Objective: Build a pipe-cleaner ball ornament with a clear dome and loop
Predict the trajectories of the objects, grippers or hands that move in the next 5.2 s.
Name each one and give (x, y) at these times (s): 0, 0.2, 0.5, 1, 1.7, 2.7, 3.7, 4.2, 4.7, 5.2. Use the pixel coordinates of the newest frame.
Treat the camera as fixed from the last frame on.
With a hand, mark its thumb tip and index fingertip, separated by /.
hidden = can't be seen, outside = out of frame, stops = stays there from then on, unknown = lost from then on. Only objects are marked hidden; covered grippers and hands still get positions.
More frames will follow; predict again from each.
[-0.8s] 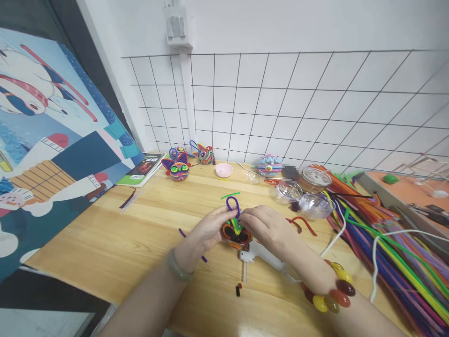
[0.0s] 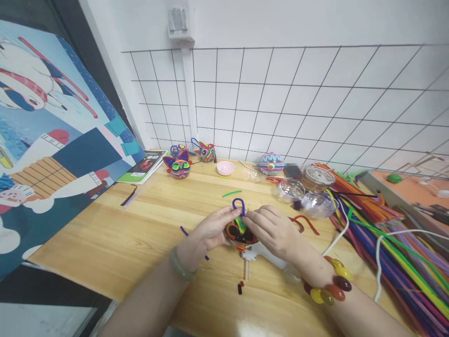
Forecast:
multicolored pipe-cleaner ball ornament with purple loop: (241, 232) (241, 232) (239, 227) (240, 226) (239, 226) (241, 222) (247, 220) (247, 221) (251, 219) (247, 220)
left hand: (245, 211)/(244, 213) (245, 211)/(245, 212) (246, 210)/(244, 207) (245, 209)/(246, 210) (244, 209)/(246, 210) (249, 211)/(248, 208) (253, 217)/(251, 206) (254, 220)/(252, 205) (256, 217)/(253, 204) (257, 224)/(251, 202)
right hand: (252, 228)/(240, 224) (252, 226)/(242, 223) (248, 223)/(243, 223) (248, 216)/(246, 220) (247, 217)/(244, 218) (250, 211)/(248, 213) (254, 201)/(250, 210) (253, 209)/(253, 211) (254, 204)/(253, 207) (251, 207)/(251, 210)

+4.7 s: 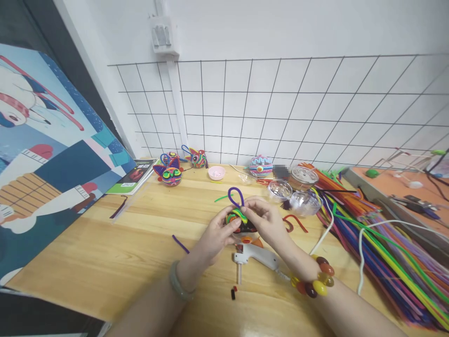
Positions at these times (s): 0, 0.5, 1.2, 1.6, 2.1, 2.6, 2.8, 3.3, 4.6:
multicolored pipe-cleaner ball ornament with purple loop: (240, 223) (235, 223) (236, 223) (237, 224) (235, 222) (235, 224) (236, 225) (236, 224) (232, 211)
left hand: (243, 220)/(241, 207) (245, 227)/(239, 205) (241, 224)/(240, 207) (240, 224)/(240, 208) (239, 224)/(239, 210) (240, 224)/(239, 209) (240, 226)/(239, 210) (241, 223)/(240, 209) (230, 213)/(230, 201)
right hand: (241, 207)/(241, 210) (238, 210)/(239, 213) (239, 209)/(242, 210) (240, 208)/(241, 212) (238, 208)/(238, 210) (238, 211)/(239, 211) (237, 215)/(240, 213) (237, 209)/(240, 213) (230, 230)/(233, 197)

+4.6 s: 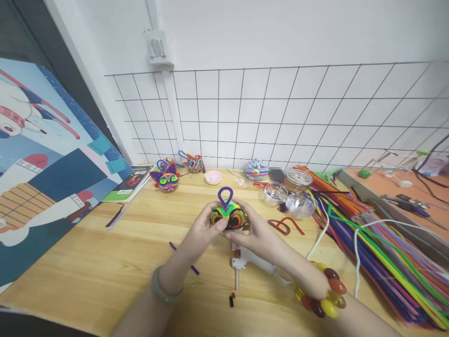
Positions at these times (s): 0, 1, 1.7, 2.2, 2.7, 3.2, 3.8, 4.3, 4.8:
multicolored pipe-cleaner ball ornament with purple loop: (228, 216) (221, 231) (223, 221) (222, 227) (214, 230) (223, 251) (201, 218) (201, 204) (200, 202)
white hot glue gun: (248, 258) (248, 258) (248, 258) (248, 258) (248, 258) (248, 258) (248, 258) (240, 250) (246, 240)
left hand: (226, 218)/(226, 206) (220, 214)/(216, 213) (225, 220)/(223, 203) (214, 215)/(221, 205) (199, 216)/(217, 212) (210, 229)/(231, 224) (184, 199)/(202, 196) (186, 196)/(196, 192) (208, 206)/(193, 188)
right hand: (226, 235)/(229, 201) (219, 248)/(219, 219) (220, 237)/(228, 208) (257, 207)/(252, 194) (259, 211)/(254, 200) (247, 226)/(239, 214) (255, 223)/(253, 206) (254, 260)/(247, 257) (258, 249)/(248, 240)

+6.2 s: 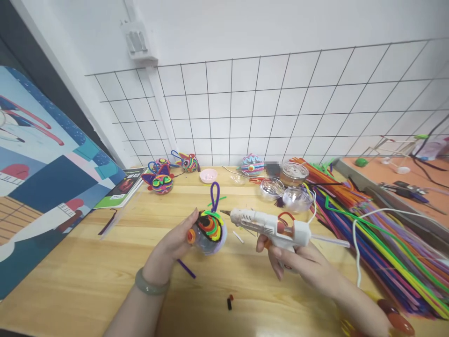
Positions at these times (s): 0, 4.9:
multicolored pipe-cleaner ball ornament with purple loop: (209, 232) (210, 219)
left hand: (202, 207)/(212, 217) (224, 230)/(212, 203)

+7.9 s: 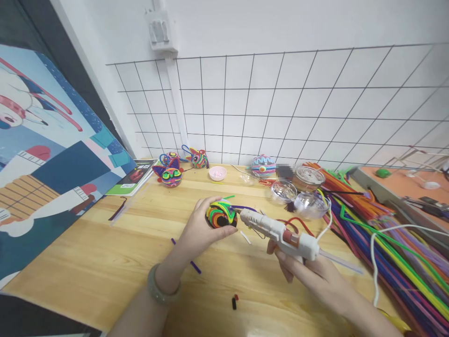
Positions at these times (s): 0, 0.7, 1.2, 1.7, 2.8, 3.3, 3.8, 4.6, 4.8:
multicolored pipe-cleaner ball ornament with purple loop: (221, 216) (215, 211) (219, 217) (227, 226) (233, 237) stops
white hot glue gun: (282, 237) (313, 210) (249, 218) (247, 207) stops
left hand: (235, 228)/(222, 199) (221, 211)/(214, 199) (213, 218)/(217, 199) (234, 231)/(234, 206) (238, 226)/(239, 216) stops
right hand: (278, 252)/(277, 260) (305, 216)/(285, 219) (255, 228)/(250, 220) (249, 207)/(243, 210) (240, 214)/(244, 230) (239, 215)/(240, 230) (239, 216)/(239, 231) (239, 215)/(243, 233) (239, 216)/(243, 235)

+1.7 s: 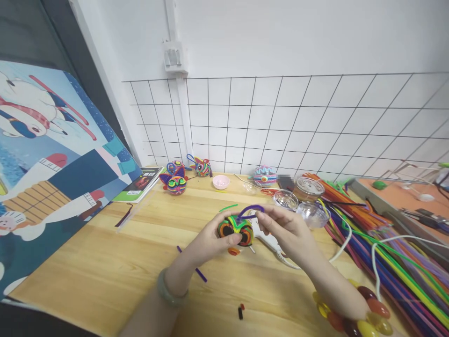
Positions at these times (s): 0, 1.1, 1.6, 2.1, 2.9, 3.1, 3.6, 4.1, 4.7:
multicolored pipe-cleaner ball ornament with purple loop: (235, 232) (240, 243) stops
left hand: (241, 237)/(241, 214) (244, 233)/(244, 223) (244, 233)/(244, 226) stops
right hand: (256, 214)/(250, 217) (247, 221)/(251, 236) (246, 221)/(247, 236) (246, 222)/(246, 238) (246, 221)/(249, 240) (246, 222)/(250, 241) (245, 222)/(248, 240) (245, 222)/(250, 241) (242, 229)/(237, 235)

